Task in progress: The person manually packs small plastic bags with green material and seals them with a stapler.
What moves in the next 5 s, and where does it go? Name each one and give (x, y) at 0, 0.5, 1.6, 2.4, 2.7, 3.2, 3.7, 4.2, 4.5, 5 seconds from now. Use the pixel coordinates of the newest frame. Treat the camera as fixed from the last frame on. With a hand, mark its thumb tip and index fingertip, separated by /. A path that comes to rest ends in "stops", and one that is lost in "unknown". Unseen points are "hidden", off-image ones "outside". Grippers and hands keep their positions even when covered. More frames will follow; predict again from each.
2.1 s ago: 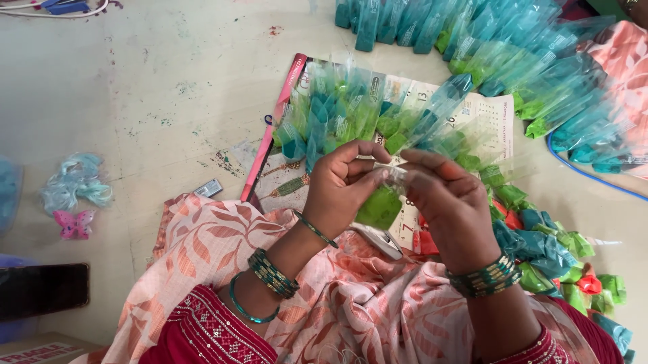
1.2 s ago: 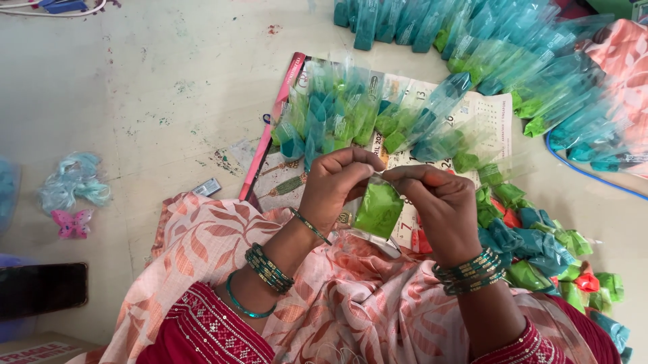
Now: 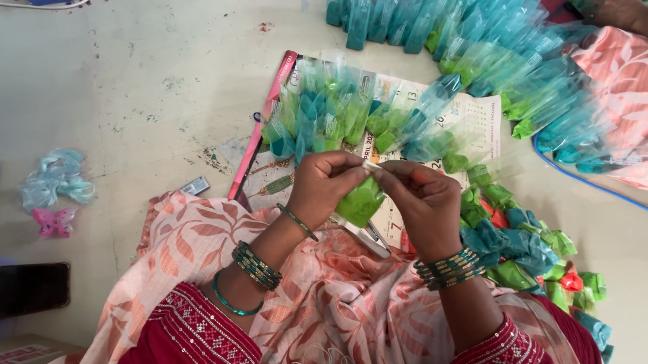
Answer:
small plastic bag of green material: (360, 200) (378, 183) (387, 194) (385, 198) (382, 202) (384, 193) (380, 195) stops
left hand: (363, 171)/(368, 166) (358, 167)/(361, 159) (346, 162)/(352, 152) (343, 164)/(349, 155) (343, 166)/(349, 159) (348, 166)/(353, 162) (348, 167)/(353, 163) (347, 170)/(353, 167) stops
right hand: (384, 177)/(381, 167) (389, 180)/(389, 178) (394, 191)/(398, 192) (401, 188)/(401, 189) (398, 183)/(399, 186) (398, 184)/(399, 186) (387, 191)/(391, 190) (389, 183)/(392, 182) (384, 190)/(390, 190) (389, 182)/(392, 186)

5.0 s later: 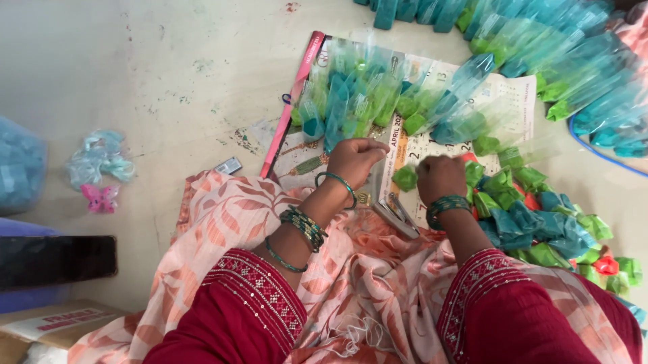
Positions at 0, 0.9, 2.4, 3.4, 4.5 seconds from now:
small plastic bag of green material: (405, 177) (414, 185) (411, 176) (407, 174) (405, 149)
left hand: (381, 153)/(386, 151) (413, 157)/(418, 162) (411, 154)/(416, 155) (400, 152)/(403, 153) (422, 160)/(420, 141)
right hand: (418, 164)/(421, 168) (434, 158)/(433, 150) (435, 158)/(434, 145) (430, 170)/(418, 152) (432, 157)/(425, 152)

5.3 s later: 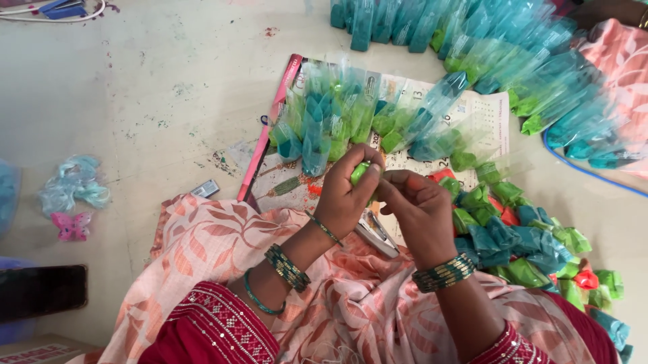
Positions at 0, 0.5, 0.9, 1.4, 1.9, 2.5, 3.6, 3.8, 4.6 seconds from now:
small plastic bag of green material: (361, 173) (370, 166) (349, 158) (346, 159) (364, 165) (365, 169) (341, 158) (344, 162) hidden
metal stapler: (377, 236) (377, 236) (377, 236) (355, 214) (388, 203) (395, 207) (370, 213) (369, 226) (381, 244)
left hand: (374, 168)/(376, 167) (384, 166)/(385, 162) (358, 153)/(365, 151) (355, 155)/(360, 150) (379, 171)/(381, 162) (378, 185)/(385, 175) (331, 141)/(339, 143) (334, 146)/(341, 147) (359, 171)/(358, 172)
right hand: (382, 184)/(377, 178) (383, 175)/(387, 173) (371, 223)/(385, 212) (363, 229)/(377, 208) (382, 220)/(379, 210) (378, 218)/(377, 201) (360, 217)/(377, 195) (371, 234)/(384, 214) (535, 204)/(547, 204)

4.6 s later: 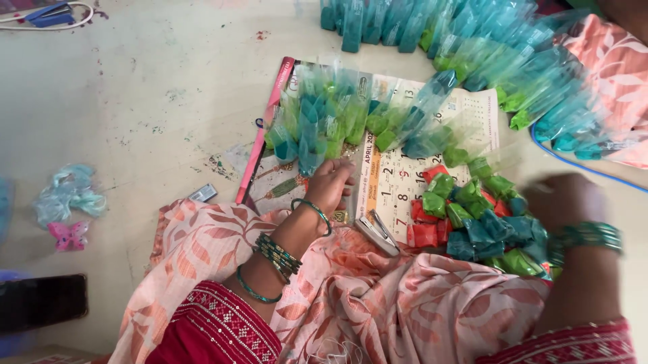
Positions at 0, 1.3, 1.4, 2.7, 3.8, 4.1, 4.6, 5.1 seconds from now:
small plastic bag of green material: (386, 140) (375, 165) (374, 165) (355, 158) (373, 164) (383, 158) (388, 171) (382, 184)
left hand: (354, 165)/(352, 166) (361, 162)/(367, 152) (360, 162)/(366, 154) (349, 158)/(359, 155) (352, 162)/(356, 156) (375, 176)/(369, 156) (381, 183)/(375, 169) (380, 175)/(372, 166)
right hand: (523, 194)/(535, 194) (420, 149)/(417, 157) (405, 155)/(403, 160) (365, 188)/(376, 167) (386, 178)/(388, 171) (399, 175)/(403, 170) (397, 184)/(396, 171) (399, 178)/(401, 171)

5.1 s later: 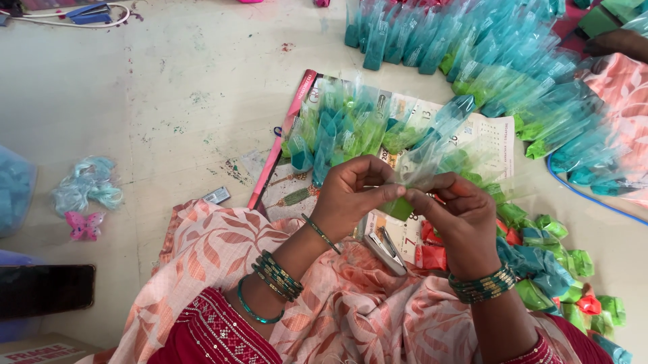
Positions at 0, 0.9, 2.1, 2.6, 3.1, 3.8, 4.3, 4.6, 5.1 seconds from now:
small plastic bag of green material: (400, 202) (397, 211) (404, 218) (384, 227) (379, 198) (390, 203) (405, 203) (395, 200) (391, 202)
left hand: (397, 193)/(390, 183) (401, 195)/(400, 188) (408, 219)/(412, 204) (400, 200)/(398, 188) (384, 170)/(378, 163) (386, 172)/(379, 156) (396, 191)/(395, 184) stops
right hand: (417, 197)/(419, 190) (422, 193)/(423, 188) (445, 179)/(443, 173) (454, 173)/(458, 166) (393, 206)/(400, 189) (407, 188)/(408, 179) (427, 185)/(428, 171) (424, 186)/(423, 176) (418, 188)/(417, 180)

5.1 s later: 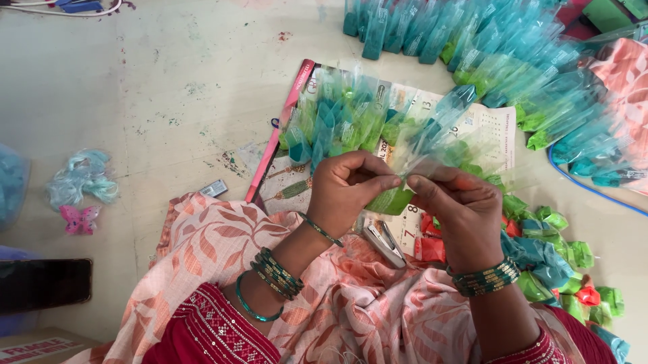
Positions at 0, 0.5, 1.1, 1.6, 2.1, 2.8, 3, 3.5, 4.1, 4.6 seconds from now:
small plastic bag of green material: (390, 198) (379, 187) (384, 195) (383, 192) (385, 197) (384, 197) (385, 200) (397, 204) (384, 216) (392, 212)
left hand: (395, 182)/(391, 177) (365, 158)/(365, 153) (381, 173)/(379, 164) (384, 170)/(380, 165) (389, 175)/(384, 168) (388, 173)/(380, 167) (391, 174)/(386, 149) (394, 179)/(397, 168) stops
right hand: (418, 184)/(417, 175) (410, 191)/(409, 175) (413, 180)/(410, 168) (411, 179)/(405, 174) (416, 179)/(409, 176) (405, 183)/(409, 168) (412, 182)/(414, 171) (425, 177)/(422, 166) (405, 186)/(401, 178) (425, 175)/(419, 164)

